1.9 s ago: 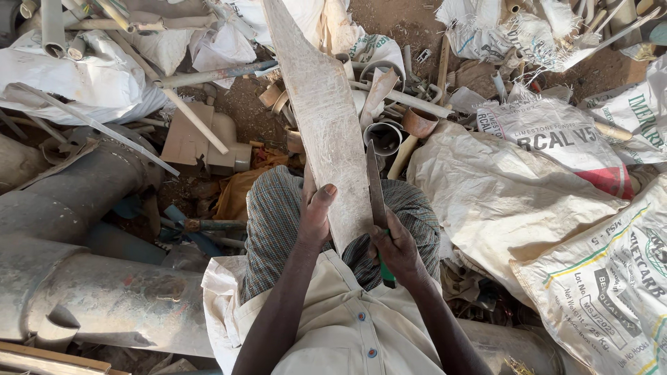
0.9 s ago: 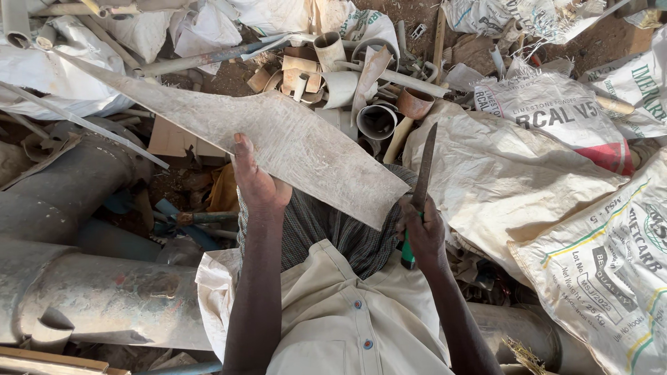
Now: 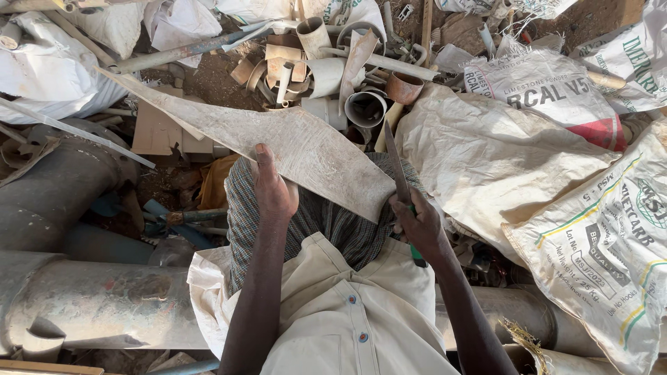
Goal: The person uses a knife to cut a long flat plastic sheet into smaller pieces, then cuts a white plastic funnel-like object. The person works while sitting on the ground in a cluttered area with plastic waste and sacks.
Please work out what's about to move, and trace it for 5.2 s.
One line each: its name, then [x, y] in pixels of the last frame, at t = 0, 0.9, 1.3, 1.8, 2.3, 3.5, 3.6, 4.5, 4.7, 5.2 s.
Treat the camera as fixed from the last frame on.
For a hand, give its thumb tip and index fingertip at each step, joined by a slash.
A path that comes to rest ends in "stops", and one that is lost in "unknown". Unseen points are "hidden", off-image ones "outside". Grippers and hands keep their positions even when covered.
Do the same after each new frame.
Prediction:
long tapered off-white plastic sheet: [279, 144] [275, 151] [258, 156] [253, 158] [238, 158] [238, 126] [239, 123] [247, 121] stops
knife with green handle: [403, 193] [378, 165] [369, 191] [348, 200] [366, 185] [372, 182] [387, 174] [381, 184] [386, 177] [369, 204]
left hand: [255, 152]/[266, 146] [292, 167]/[302, 161] [282, 168]/[288, 158] [287, 167]/[281, 156] [276, 164]/[274, 154] [268, 148]/[264, 141] [269, 150]/[259, 146] [275, 150]/[266, 146] [275, 150]/[274, 141] [280, 147]/[278, 138]
right hand: [396, 204]/[393, 198] [374, 178]/[372, 172] [368, 205]/[367, 191] [346, 214]/[351, 194] [366, 199]/[366, 181] [388, 195]/[377, 178] [393, 189]/[387, 176] [388, 196]/[383, 185] [391, 193]/[385, 188] [380, 206]/[377, 197]

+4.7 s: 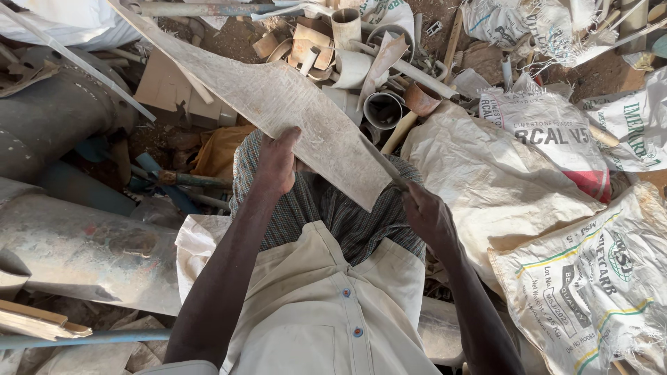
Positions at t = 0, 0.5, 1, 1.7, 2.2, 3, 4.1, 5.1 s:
long tapered off-white plastic sheet: [271, 99] [273, 98] [278, 91] [285, 96] [286, 100] [288, 104] [288, 107] [301, 119]
knife with green handle: [400, 181] [379, 204] [405, 187] [390, 195] [383, 200] [369, 208] [385, 203] [406, 202]
left hand: [298, 131]/[295, 122] [303, 128]/[299, 119] [303, 126]/[299, 121] [310, 133]/[303, 121] [310, 134]/[303, 123] [313, 140]/[312, 132] [312, 143]/[310, 137] [315, 143]/[309, 137]
right hand: [403, 197]/[396, 191] [391, 208]/[388, 198] [404, 203]/[400, 206] [392, 208]/[398, 219] [385, 209]/[392, 218] [376, 213]/[381, 221] [391, 212]/[395, 219] [403, 202]/[401, 197]

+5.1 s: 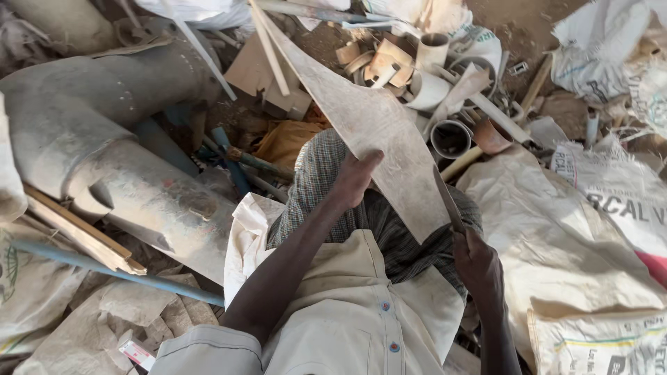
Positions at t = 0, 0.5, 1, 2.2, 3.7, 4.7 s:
long tapered off-white plastic sheet: [363, 121] [342, 108] [345, 101] [351, 105] [333, 95] [328, 87]
knife with green handle: [456, 221] [449, 205] [424, 216] [456, 192] [439, 225] [457, 221]
left hand: [373, 146]/[367, 140] [364, 146]/[362, 139] [368, 139]/[360, 129] [368, 149]/[360, 136] [356, 132]/[340, 116] [355, 129]/[343, 113]
right hand: [453, 220]/[451, 214] [450, 220]/[449, 217] [436, 222]/[436, 220] [447, 211]/[446, 213] [454, 232]/[451, 224] [458, 238]/[457, 235]

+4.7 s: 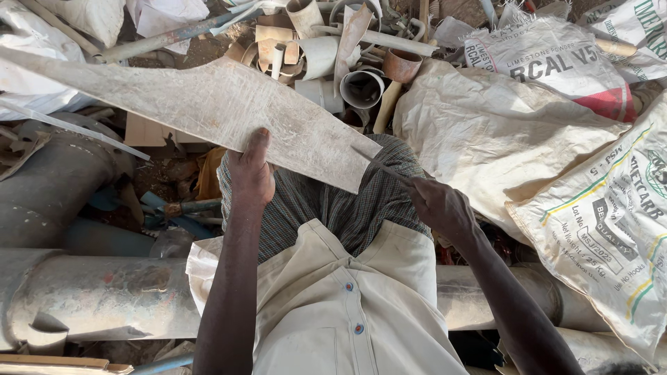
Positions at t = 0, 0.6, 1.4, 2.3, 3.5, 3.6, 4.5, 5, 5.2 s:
long tapered off-white plastic sheet: [221, 102] [234, 94] [219, 95] [235, 101] [241, 70] [247, 68] [272, 77] [268, 77] [267, 73]
knife with green handle: [401, 178] [392, 197] [400, 198] [402, 161] [354, 191] [354, 195] [357, 187] [366, 178] [363, 175]
left hand: [265, 132]/[251, 121] [271, 129]/[260, 118] [264, 125]/[256, 114] [271, 135]/[257, 122] [238, 141]/[283, 98] [245, 141]/[287, 100] [263, 137]/[299, 114] [262, 137]/[294, 116] [265, 136]/[291, 113]
right hand: [407, 193]/[408, 191] [399, 205]/[398, 202] [399, 205]/[398, 198] [386, 166]/[384, 175] [354, 201]/[354, 178] [355, 206]/[357, 182] [368, 197]/[365, 186] [369, 186]/[367, 177] [369, 185]/[369, 175]

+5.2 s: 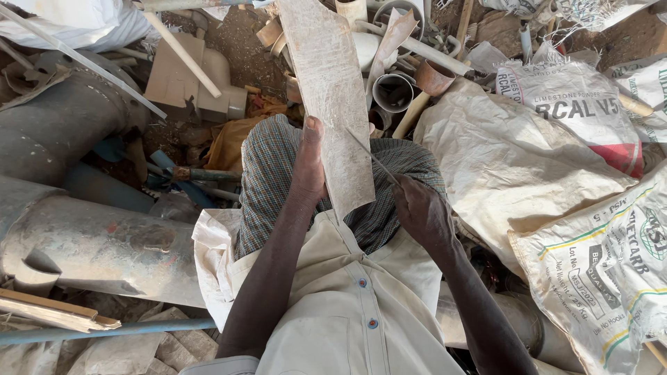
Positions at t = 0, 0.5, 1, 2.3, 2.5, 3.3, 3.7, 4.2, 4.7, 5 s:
long tapered off-white plastic sheet: [325, 60] [331, 66] [318, 64] [315, 70] [311, 66] [322, 72] [323, 71] [306, 77] [294, 52] [271, 51]
knife with green handle: [392, 178] [380, 193] [363, 201] [369, 183] [360, 186] [384, 160] [384, 163] [369, 194] [354, 193] [368, 201]
left hand: [313, 121]/[336, 104] [317, 126]/[340, 110] [309, 131]/[341, 112] [304, 136]/[339, 113] [301, 135]/[343, 112] [307, 130]/[338, 115] [307, 130]/[334, 116] [289, 129]/[336, 111] [297, 129]/[329, 98] [290, 130]/[309, 91]
right hand: [397, 189]/[397, 180] [385, 205]/[386, 207] [367, 211]/[361, 216] [365, 195]/[356, 203] [365, 193]/[358, 200] [391, 176]/[387, 161] [390, 174]/[386, 163] [372, 204]/[372, 193] [356, 204]/[348, 205] [368, 214]/[362, 218]

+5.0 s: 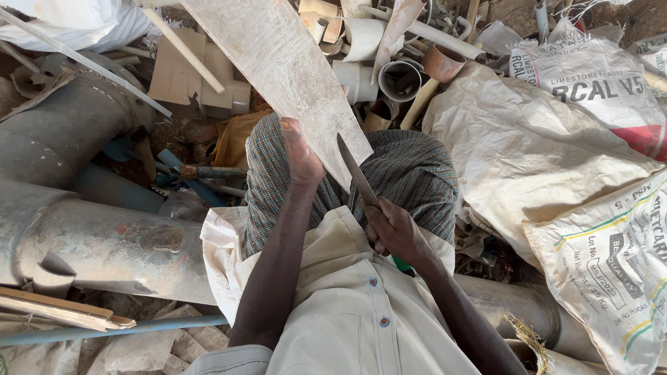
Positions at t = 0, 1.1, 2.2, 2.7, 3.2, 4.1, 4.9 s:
long tapered off-white plastic sheet: [261, 44] [228, 38] [267, 54] [272, 58] [280, 61] [291, 78] [297, 87]
knife with green handle: [369, 196] [372, 210] [385, 189] [366, 205] [377, 191] [360, 200] [356, 194]
left hand: [284, 127]/[304, 83] [237, 124]/[259, 75] [263, 128]/[292, 92] [269, 126]/[306, 93] [268, 130]/[310, 101] [282, 134]/[321, 109] [283, 136]/[323, 118]
right hand: [370, 209]/[363, 213] [377, 217]/[372, 217] [382, 206]/[381, 207] [379, 211]/[376, 206] [378, 210]/[377, 202] [375, 207]/[371, 196] [365, 198]/[365, 190]

